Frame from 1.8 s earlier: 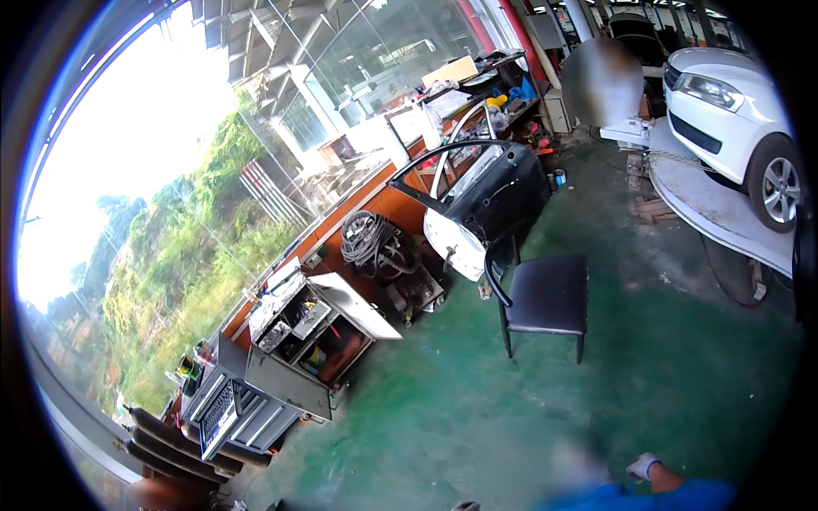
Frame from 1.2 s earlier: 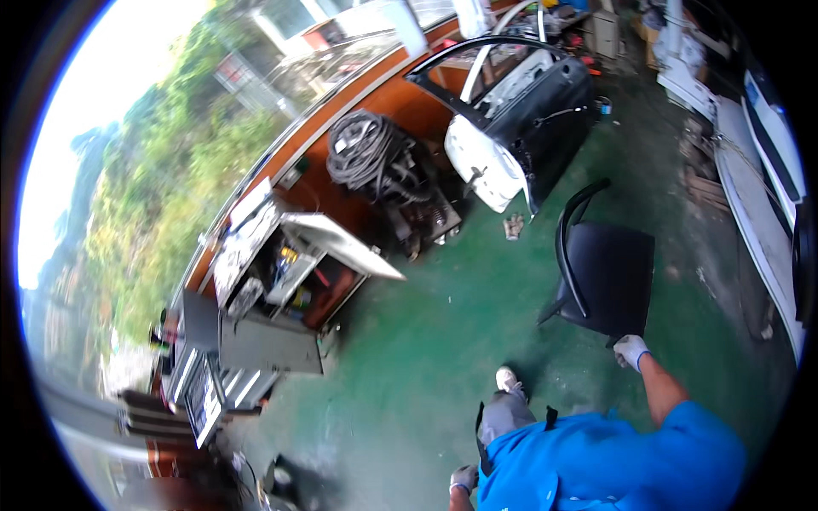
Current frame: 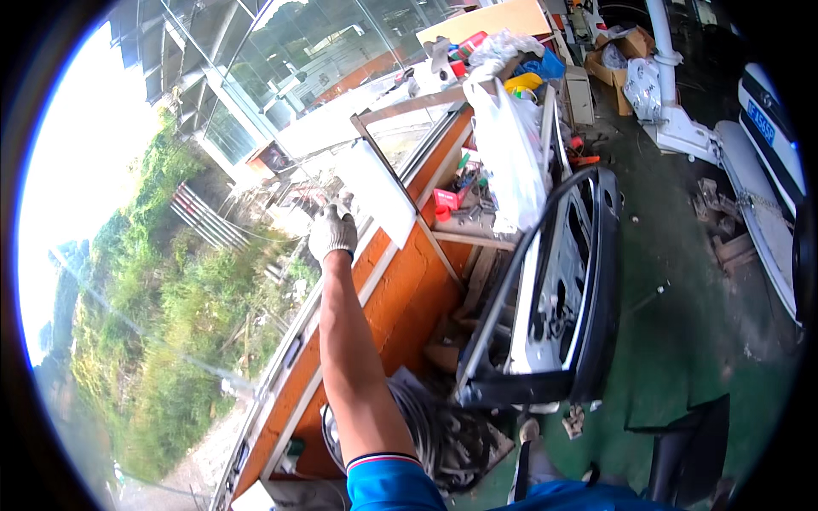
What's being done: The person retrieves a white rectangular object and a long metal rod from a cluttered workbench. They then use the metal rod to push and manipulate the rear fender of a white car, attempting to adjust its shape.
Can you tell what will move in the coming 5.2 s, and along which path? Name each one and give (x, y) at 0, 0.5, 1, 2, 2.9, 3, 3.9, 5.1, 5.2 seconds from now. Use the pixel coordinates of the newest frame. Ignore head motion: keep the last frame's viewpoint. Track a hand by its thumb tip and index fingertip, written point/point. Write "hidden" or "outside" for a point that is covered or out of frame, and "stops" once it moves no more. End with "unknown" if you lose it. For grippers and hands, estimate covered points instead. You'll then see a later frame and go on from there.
white rectangular reflector light board: (377, 192) (378, 187) (394, 209) hidden hidden hidden hidden hidden hidden
left hand: (354, 214)/(343, 210) (352, 162)/(346, 165) (360, 177)/(357, 181) unknown

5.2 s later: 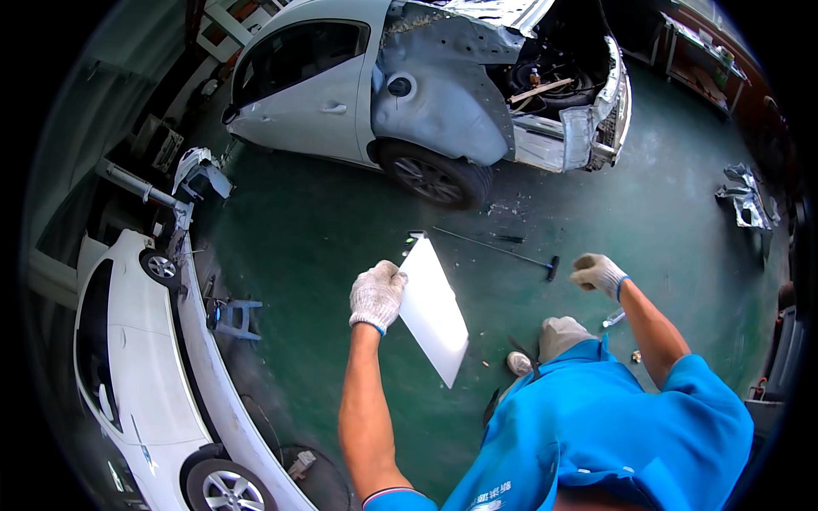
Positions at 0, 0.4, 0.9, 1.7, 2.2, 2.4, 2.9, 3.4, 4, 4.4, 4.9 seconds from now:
white rectangular reflector light board: (433, 310) (369, 239) (330, 172) (329, 139) (335, 146) (339, 147) stops
long metal rod with black T-handle: (495, 248) (495, 248) (495, 248) (495, 248) (495, 248) (495, 248) (495, 248) (495, 248) (495, 248) (484, 244) (474, 236)
left hand: (402, 275)/(395, 274) (335, 213)/(330, 216) (308, 153)/(305, 156) (315, 132)/(312, 134) (320, 137)/(319, 139) (319, 142)/(319, 143) (318, 147)/(316, 146) (328, 214)/(324, 214) (435, 404)/(436, 408) (460, 437)/(460, 438) (497, 229)/(504, 244)
right hand: (574, 277)/(574, 267) (523, 257)/(526, 255) (481, 192)/(488, 191) (485, 245)/(493, 250) (479, 238)/(488, 243) (472, 233)/(481, 238) (466, 236)/(477, 241) (495, 238)/(503, 242) (545, 267)/(550, 267) (544, 266)/(544, 266) (541, 254)/(548, 249)

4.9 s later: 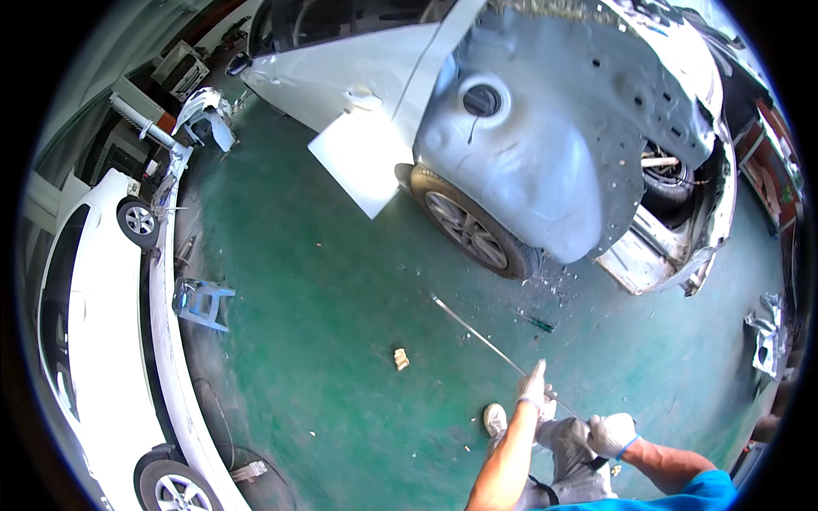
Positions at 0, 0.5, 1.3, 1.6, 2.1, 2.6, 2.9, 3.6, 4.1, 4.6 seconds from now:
long metal rod with black T-handle: (514, 365) (591, 285) (548, 262) (504, 234) (502, 217) (515, 219) (529, 213) (532, 199) (494, 225) (498, 228)
left hand: (543, 361)/(543, 376) (572, 277)/(593, 294) (527, 226)/(545, 238) (520, 239)/(526, 249) (570, 307)/(573, 306) (583, 297)/(576, 296) (613, 335)/(584, 310) (635, 337)/(597, 312) (569, 296)/(562, 294) (567, 321)/(558, 320)
right hand: (588, 436)/(597, 430) (687, 404)/(664, 377) (590, 375)/(596, 373) (564, 373)/(568, 372) (571, 348)/(579, 345) (589, 332)/(591, 321) (595, 330)/(597, 316) (640, 340)/(607, 314) (603, 344)/(608, 332) (584, 379)/(574, 359)

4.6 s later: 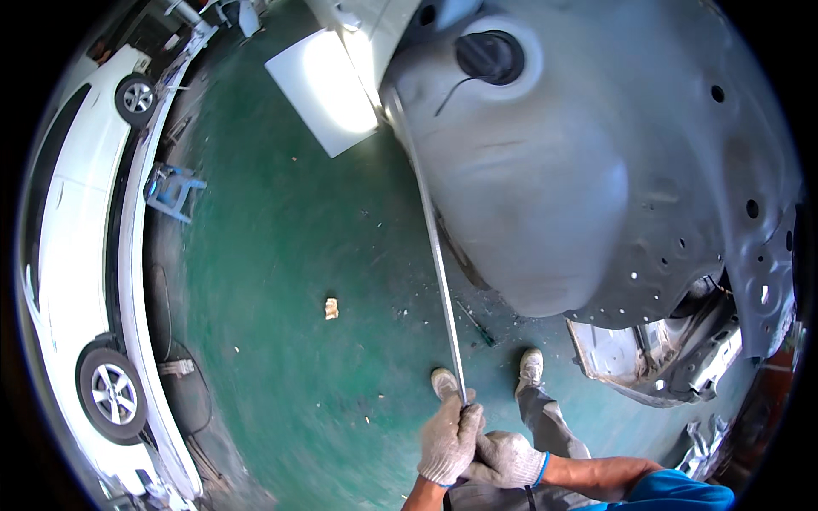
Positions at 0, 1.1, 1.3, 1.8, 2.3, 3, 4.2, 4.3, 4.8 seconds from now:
long metal rod with black T-handle: (437, 255) (452, 250) (455, 252) (458, 254) (456, 254) (435, 258) (430, 247) (423, 246) (416, 228)
left hand: (476, 408)/(470, 395) (459, 429)/(460, 404) (427, 464)/(443, 433) (450, 471)/(450, 448) (452, 470)/(450, 456) (421, 454)/(422, 446) (382, 383)/(390, 368) (383, 340)/(388, 324) (400, 262)/(410, 253)
right hand: (465, 470)/(469, 440) (445, 452)/(456, 437) (446, 450)/(456, 439) (442, 454)/(451, 444) (430, 448)/(443, 442) (405, 436)/(419, 428) (400, 402)/(412, 399) (402, 404)/(413, 400) (394, 395)/(402, 394)

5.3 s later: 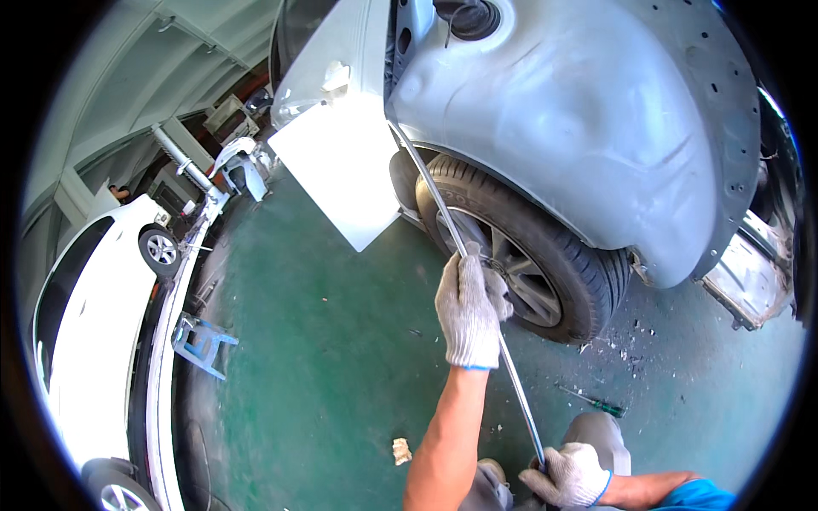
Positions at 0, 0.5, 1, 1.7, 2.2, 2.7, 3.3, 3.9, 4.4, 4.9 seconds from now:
left hand: (470, 254)/(480, 248) (477, 252)/(488, 246) (478, 257)/(486, 247) (480, 259)/(486, 253) (484, 266)/(487, 257) (475, 268)/(478, 262) (479, 270)/(488, 267) (483, 272)/(487, 267) (478, 274)/(478, 267) (480, 269)/(486, 267)
right hand: (526, 478)/(542, 469) (532, 471)/(547, 465) (527, 475)/(542, 466) (522, 472)/(532, 466) (521, 472)/(532, 466) (501, 478)/(505, 470) (515, 480)/(525, 471) (517, 479)/(522, 470) (505, 488)/(507, 479) (514, 485)/(521, 475)

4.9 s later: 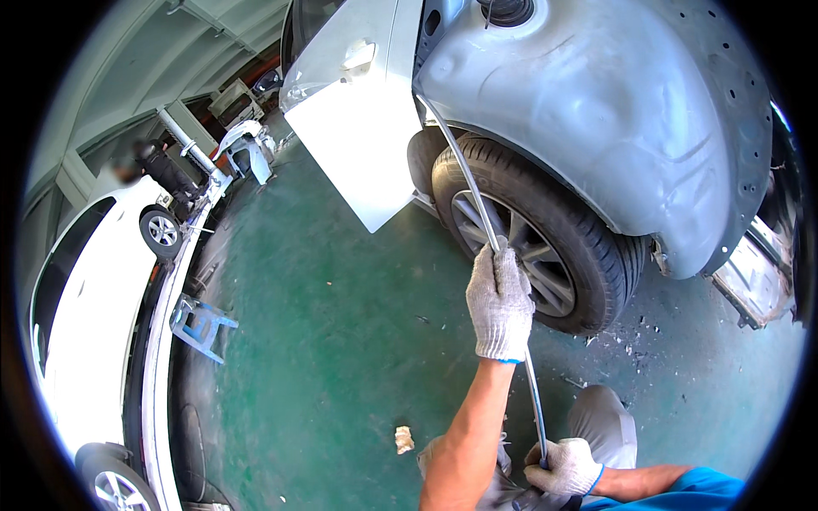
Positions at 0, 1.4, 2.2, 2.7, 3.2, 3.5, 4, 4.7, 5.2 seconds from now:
left hand: (507, 245)/(511, 244) (512, 248)/(515, 246) (514, 259)/(520, 253) (515, 261)/(517, 259) (519, 265)/(523, 262) (517, 267)/(516, 256) (518, 263)/(522, 261) stops
right hand: (527, 472)/(533, 462) (531, 477)/(534, 467) (537, 472)/(541, 462) (536, 468)/(538, 461) (540, 470)/(544, 461) (540, 476)/(542, 467) (544, 470)/(549, 460) stops

